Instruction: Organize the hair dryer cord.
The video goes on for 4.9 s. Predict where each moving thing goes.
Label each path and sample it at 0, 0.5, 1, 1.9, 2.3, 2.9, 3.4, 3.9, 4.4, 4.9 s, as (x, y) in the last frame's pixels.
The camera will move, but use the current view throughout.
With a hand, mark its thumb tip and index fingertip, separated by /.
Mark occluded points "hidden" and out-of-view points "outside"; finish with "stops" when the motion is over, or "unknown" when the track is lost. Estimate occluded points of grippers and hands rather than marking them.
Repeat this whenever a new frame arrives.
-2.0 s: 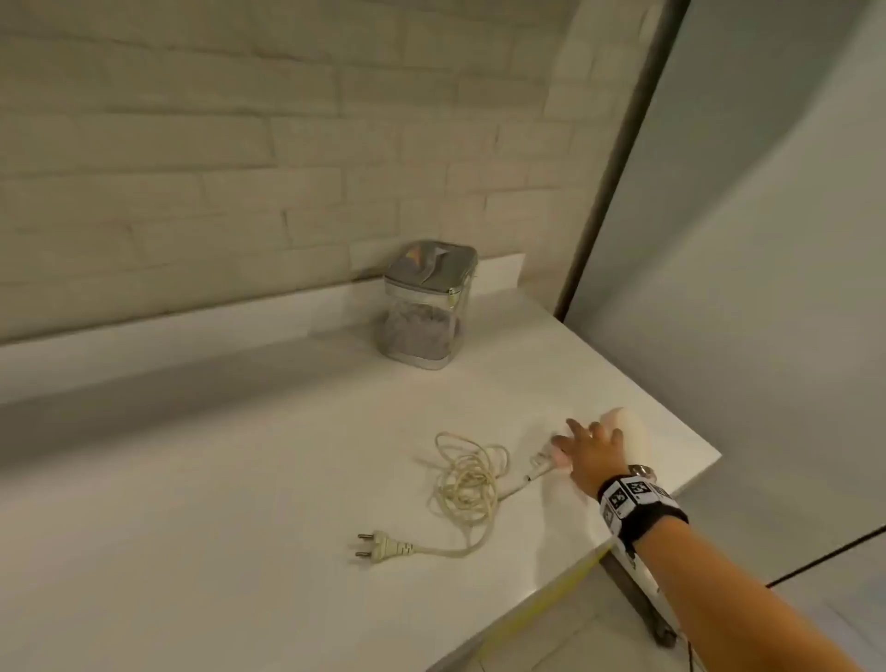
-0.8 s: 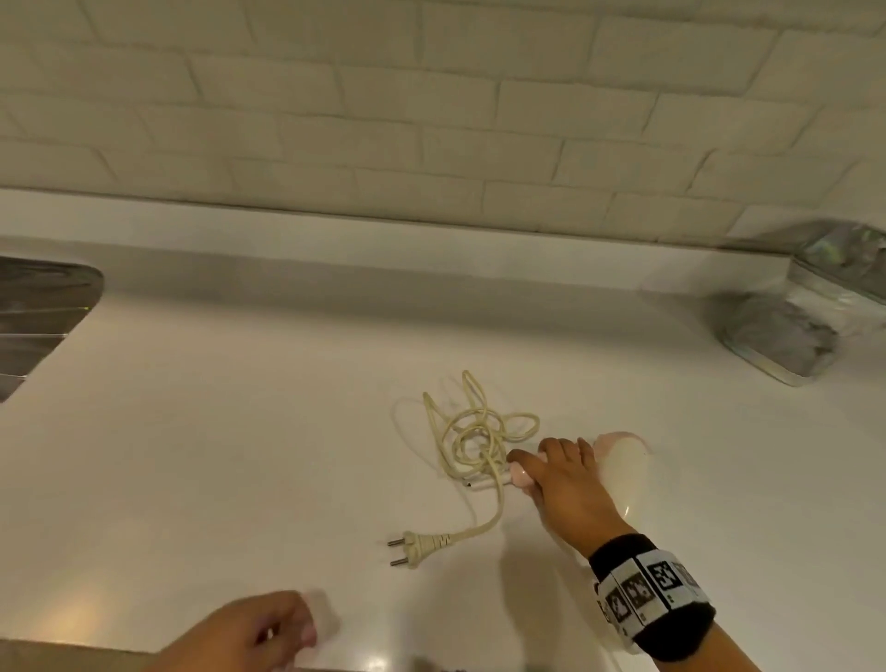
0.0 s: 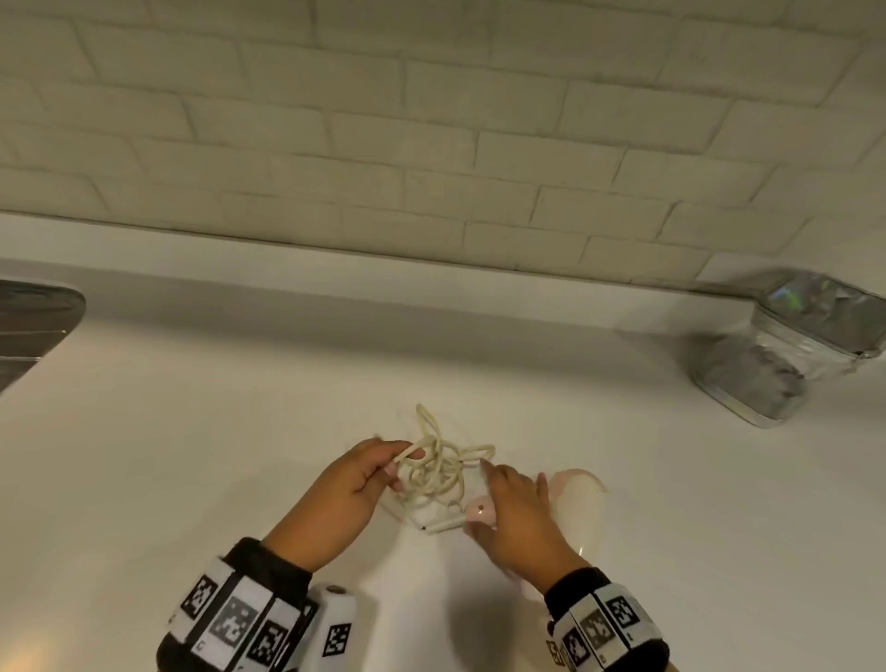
pink and white hair dryer with cord: (485, 510) (539, 500) (485, 516) (497, 517) (509, 511) (497, 520) (492, 520) (504, 505) (505, 491) (508, 484)
left hand: (396, 459)/(432, 447) (368, 427)/(395, 416) (408, 449)/(401, 466) (366, 413)/(344, 451) (374, 428)/(388, 433) (489, 441)/(492, 456) (474, 458)/(482, 463) (397, 395)/(399, 421) (336, 375)/(352, 396) (407, 375)/(422, 384)
right hand: (467, 516)/(477, 457) (446, 468)/(442, 480) (486, 440)/(474, 432) (510, 406)/(499, 419) (537, 407)/(555, 398) (494, 409)/(499, 392) (487, 399)/(500, 395) (485, 417)/(506, 438) (536, 430)/(546, 442) (515, 408)/(548, 440)

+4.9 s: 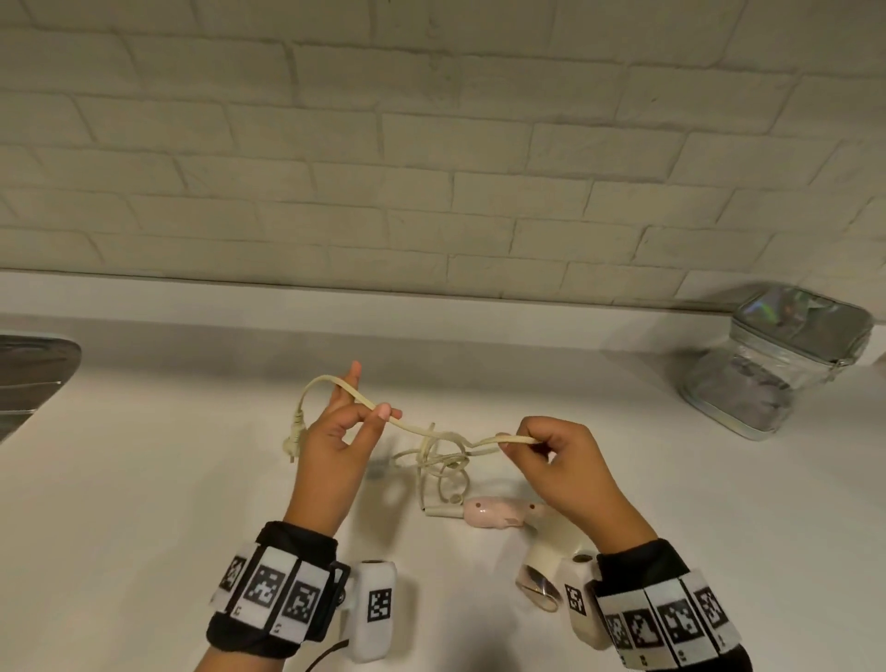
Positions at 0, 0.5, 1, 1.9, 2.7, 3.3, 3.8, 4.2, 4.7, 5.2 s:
pink and white hair dryer with cord: (494, 513) (492, 523) (479, 539) (494, 526) (484, 546) (489, 537) (489, 532) stops
left hand: (391, 409)/(406, 417) (443, 467)/(456, 474) (473, 495)/(479, 503) (268, 431)/(383, 456) (439, 450)/(428, 381) (399, 434)/(389, 391) (257, 378)/(268, 422) (339, 421)/(331, 467) (483, 432)/(461, 442) (370, 333)/(378, 361)
right hand: (498, 436)/(531, 466) (461, 438)/(417, 457) (426, 442)/(435, 430) (549, 431)/(558, 416) (461, 479)/(432, 495) (467, 466)/(523, 474) (579, 390)/(561, 429) (569, 377)/(577, 409) (462, 400)/(441, 399) (463, 436)/(460, 385)

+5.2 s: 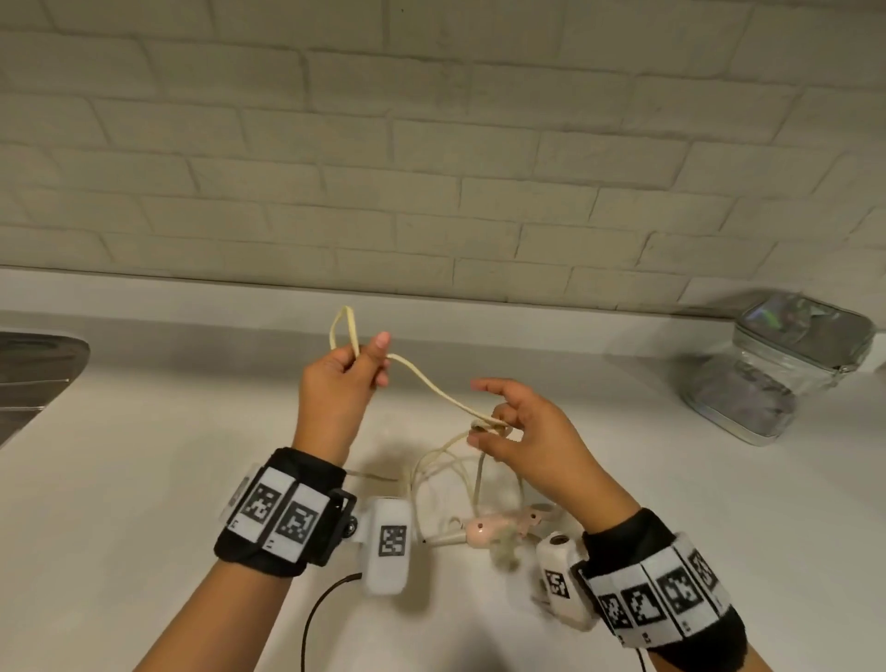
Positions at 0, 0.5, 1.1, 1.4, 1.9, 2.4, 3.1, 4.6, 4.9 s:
pink and white hair dryer with cord: (496, 528) (508, 507) (510, 505) (507, 505) (530, 498) (525, 501) (531, 494) (533, 491) (547, 499)
left hand: (382, 333)/(389, 360) (195, 359)/(189, 395) (312, 492)/(293, 438) (393, 429)/(390, 417) (441, 427)/(464, 427) (488, 431)/(482, 385) (76, 341)/(119, 366) (478, 303)/(476, 349) (420, 238)/(419, 257)
right hand: (471, 436)/(469, 386) (626, 386)/(609, 383) (594, 342)/(586, 345) (574, 352)/(566, 353) (554, 387)/(536, 387) (493, 411)/(458, 424) (560, 394)/(546, 403) (584, 345)/(569, 317) (575, 279)/(611, 312)

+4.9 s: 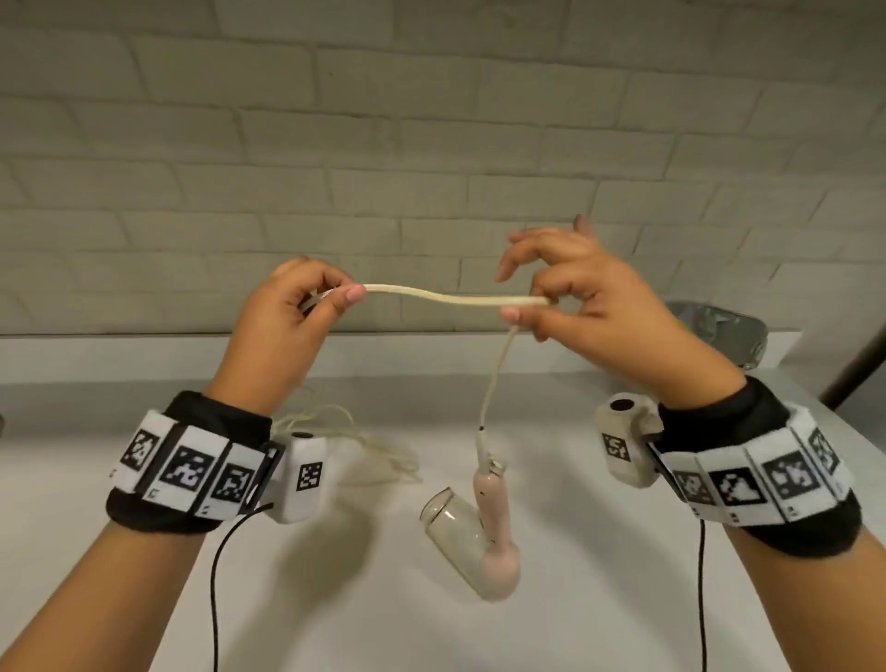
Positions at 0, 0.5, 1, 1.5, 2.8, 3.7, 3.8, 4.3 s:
pink and white hair dryer with cord: (493, 515) (480, 521) (447, 535) (360, 561) (431, 570) (379, 571) (384, 565) (393, 555)
left hand: (357, 283)/(358, 300) (462, 353)/(473, 335) (468, 420)/(445, 471) (352, 425)/(351, 460) (416, 431)/(404, 479) (356, 399)/(345, 444) (367, 395)/(361, 442) (439, 414)/(456, 448)
right hand: (497, 312)/(533, 337) (491, 252)/(452, 231) (545, 298)/(543, 259) (452, 522)/(483, 531) (484, 405)/(473, 398) (449, 455)/(441, 459) (428, 493)/(425, 494) (415, 469)/(441, 431)

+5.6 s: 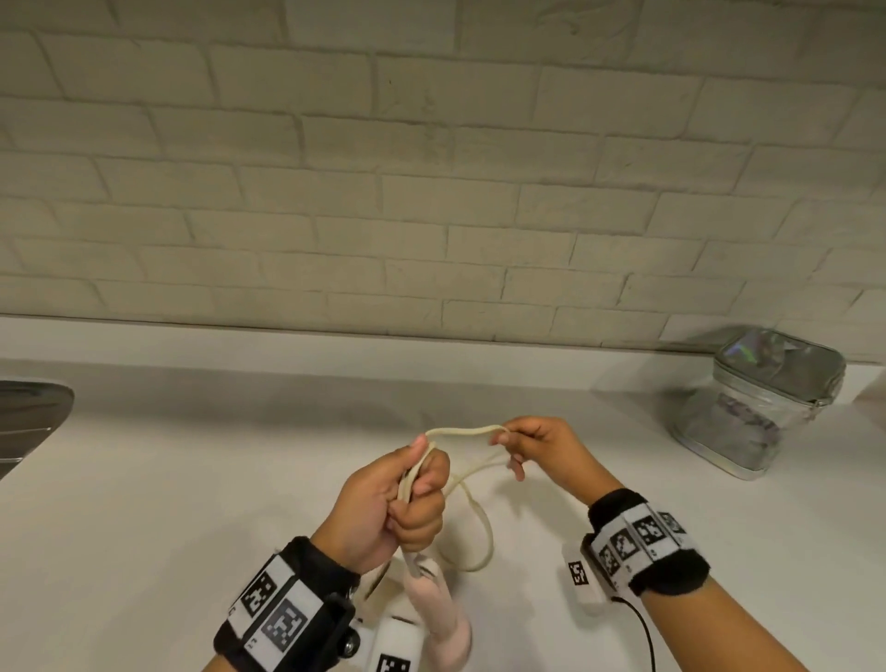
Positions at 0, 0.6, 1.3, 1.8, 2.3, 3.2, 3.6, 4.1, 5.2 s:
pink and white hair dryer with cord: (433, 596) (430, 558) (436, 569) (411, 574) (434, 563) (422, 577) (423, 579) (433, 568) (429, 576)
left hand: (429, 433)/(422, 485) (447, 402)/(486, 419) (490, 430)/(494, 474) (398, 429)/(365, 471) (450, 431)/(463, 388) (441, 439)/(404, 493) (425, 435)/(464, 450) (456, 419)/(470, 372) (449, 434)/(415, 499)
right hand: (500, 435)/(492, 441) (461, 503)/(454, 498) (487, 431)/(463, 349) (546, 420)/(546, 422) (481, 500)/(445, 500) (522, 415)/(531, 428) (507, 416)/(499, 435) (445, 518)/(484, 539) (502, 456)/(500, 474)

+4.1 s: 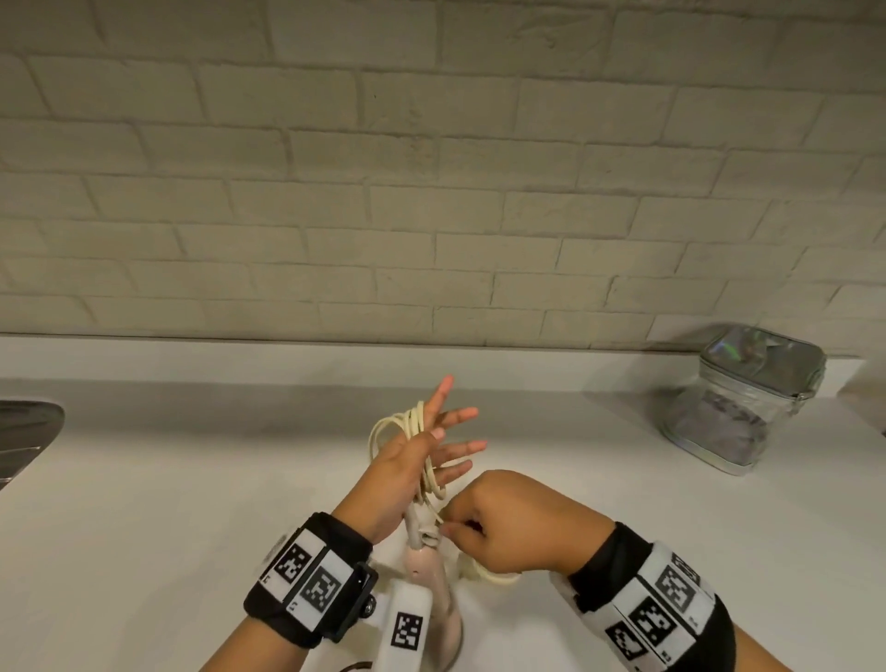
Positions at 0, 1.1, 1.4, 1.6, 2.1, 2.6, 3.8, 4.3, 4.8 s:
pink and white hair dryer with cord: (428, 571) (424, 579) (430, 573) (423, 563) (431, 563) (434, 556) (434, 554) (421, 546) (404, 549)
left hand: (446, 423)/(459, 377) (439, 437)/(407, 502) (441, 431)/(405, 493) (436, 411)/(416, 475) (444, 403)/(468, 492) (474, 499)/(464, 474) (443, 493)/(457, 486) (431, 466)/(457, 450) (421, 470)/(432, 472)
right hand: (439, 521)/(477, 540) (494, 458)/(493, 476) (445, 514)/(443, 513) (491, 547)/(474, 558) (455, 503)/(423, 388) (486, 449)/(490, 467) (489, 423)/(489, 449) (440, 479)/(442, 488) (523, 456)/(529, 467)

